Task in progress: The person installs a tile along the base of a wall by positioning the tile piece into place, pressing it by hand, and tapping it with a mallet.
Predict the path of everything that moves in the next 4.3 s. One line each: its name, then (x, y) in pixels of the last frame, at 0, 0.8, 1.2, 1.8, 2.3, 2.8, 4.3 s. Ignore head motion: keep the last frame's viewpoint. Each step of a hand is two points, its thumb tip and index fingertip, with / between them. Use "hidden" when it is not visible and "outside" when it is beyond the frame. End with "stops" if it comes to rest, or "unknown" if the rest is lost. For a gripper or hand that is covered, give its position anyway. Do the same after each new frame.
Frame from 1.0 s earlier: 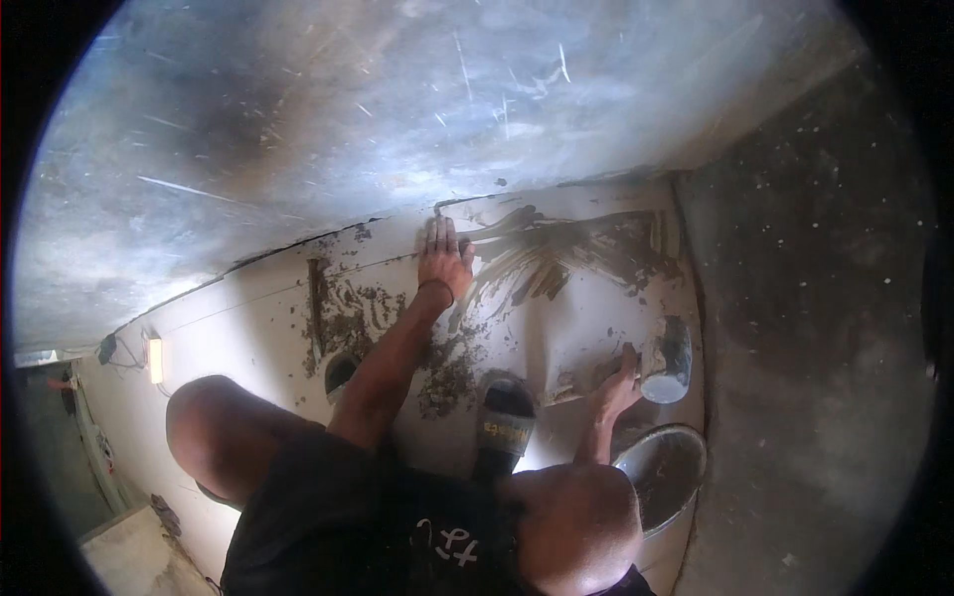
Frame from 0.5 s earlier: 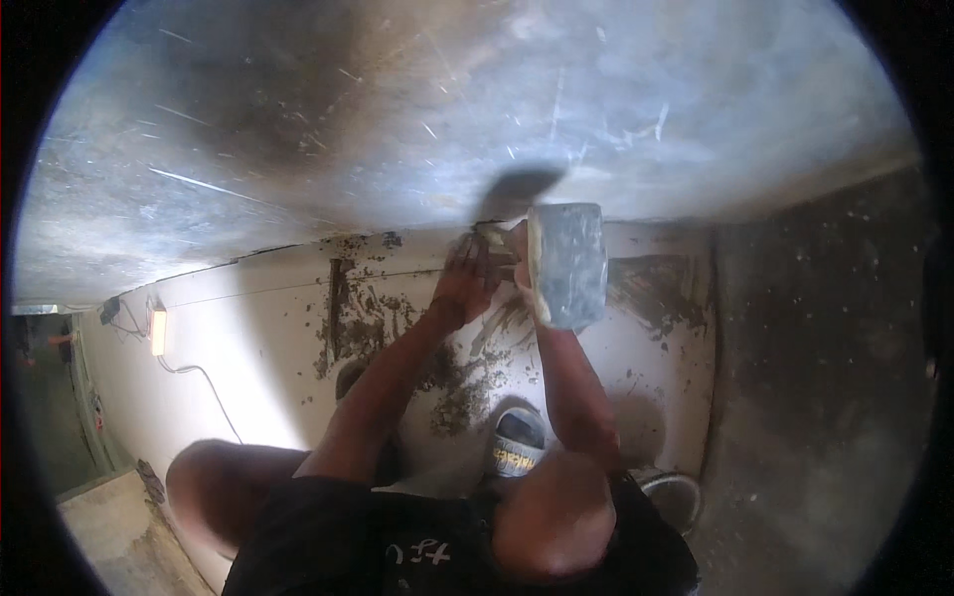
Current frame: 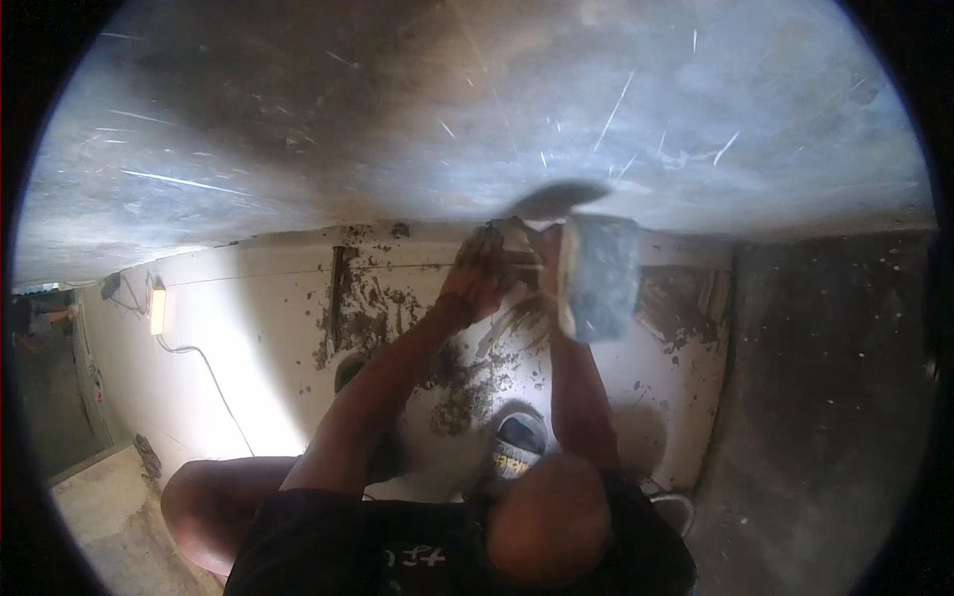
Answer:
grey-headed rubber mallet: (596, 276) (755, 368) (712, 392) (693, 391) (673, 348) (778, 318) (731, 381)
left hand: (511, 279)/(497, 239) (611, 311)/(609, 272) (494, 249)/(483, 218) (527, 284)/(516, 256) (593, 292)/(601, 255) (615, 278)/(631, 252) (553, 267)/(559, 234)
right hand: (553, 240)/(555, 233) (715, 359)/(707, 367) (679, 393)/(681, 405) (658, 401)/(662, 403) (654, 360)/(654, 363) (741, 288)/(754, 273) (722, 392)/(724, 385)

